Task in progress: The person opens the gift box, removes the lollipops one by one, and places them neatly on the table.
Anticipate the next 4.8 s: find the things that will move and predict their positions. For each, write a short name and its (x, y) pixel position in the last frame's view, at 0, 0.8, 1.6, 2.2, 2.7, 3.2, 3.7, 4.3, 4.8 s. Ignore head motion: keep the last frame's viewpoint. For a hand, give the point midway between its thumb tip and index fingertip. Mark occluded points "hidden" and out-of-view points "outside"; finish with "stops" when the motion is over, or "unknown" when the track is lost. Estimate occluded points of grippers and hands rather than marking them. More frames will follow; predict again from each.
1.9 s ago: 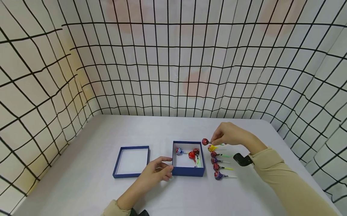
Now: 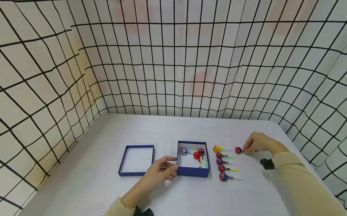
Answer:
bright red lollipop: (197, 156) (197, 156) (197, 156) (197, 156) (197, 156) (197, 156) (196, 156) (193, 156) (187, 158)
right hand: (247, 152) (246, 151) (228, 144) (209, 150) (203, 154) (201, 155) (199, 157) (196, 159) (193, 159)

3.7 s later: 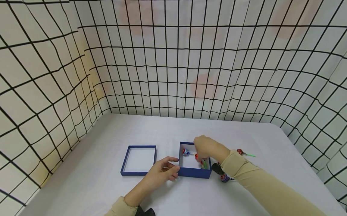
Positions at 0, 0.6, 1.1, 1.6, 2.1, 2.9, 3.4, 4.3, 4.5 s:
bright red lollipop: (197, 157) (195, 157) (189, 158) (189, 158) (188, 158) (205, 143) (224, 143) (243, 160) (243, 161)
right hand: (201, 158) (198, 160) (195, 160) (197, 163) (199, 160) (215, 147) (234, 147) (254, 161) (253, 163)

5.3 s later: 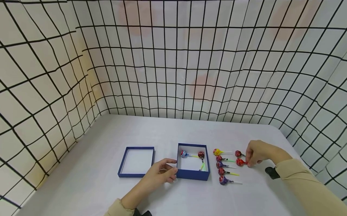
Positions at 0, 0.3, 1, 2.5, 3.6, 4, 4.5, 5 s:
right hand: (250, 164) (248, 158) (224, 148) (202, 151) (194, 156) (192, 158) (190, 160) (192, 161)

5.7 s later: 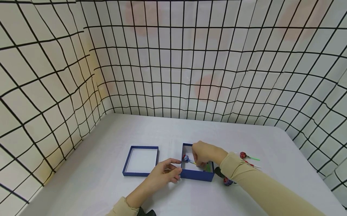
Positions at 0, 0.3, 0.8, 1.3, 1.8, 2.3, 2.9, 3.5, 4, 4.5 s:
blue and red lollipop with yellow stick: (186, 158) (186, 159) (186, 158) (190, 151) (203, 147) (213, 147) (227, 152) (240, 160) (245, 167) (247, 173)
right hand: (199, 164) (200, 164) (202, 161) (207, 155) (221, 152) (230, 153) (244, 157) (257, 165) (262, 171) (263, 174)

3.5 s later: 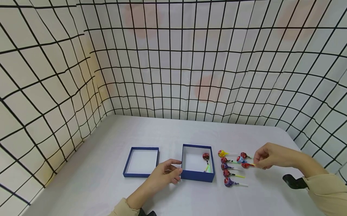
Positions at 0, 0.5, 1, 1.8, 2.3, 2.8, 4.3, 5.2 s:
blue and red lollipop with yellow stick: (241, 160) (246, 167) (248, 173) stops
right hand: (257, 165) (263, 171) (264, 174) (263, 174) (263, 174) (263, 174) (245, 158) (217, 152)

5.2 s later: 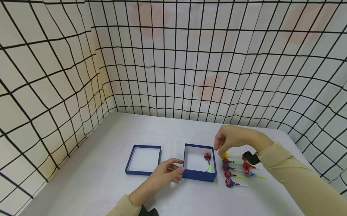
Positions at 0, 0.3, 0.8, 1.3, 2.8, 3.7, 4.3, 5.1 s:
pink and purple lollipop with white stick: hidden hidden hidden hidden (194, 168) (192, 167) (190, 161) (195, 151)
right hand: (220, 153) (212, 155) (206, 165) (206, 169) (203, 167) (203, 166) (202, 162) (206, 153)

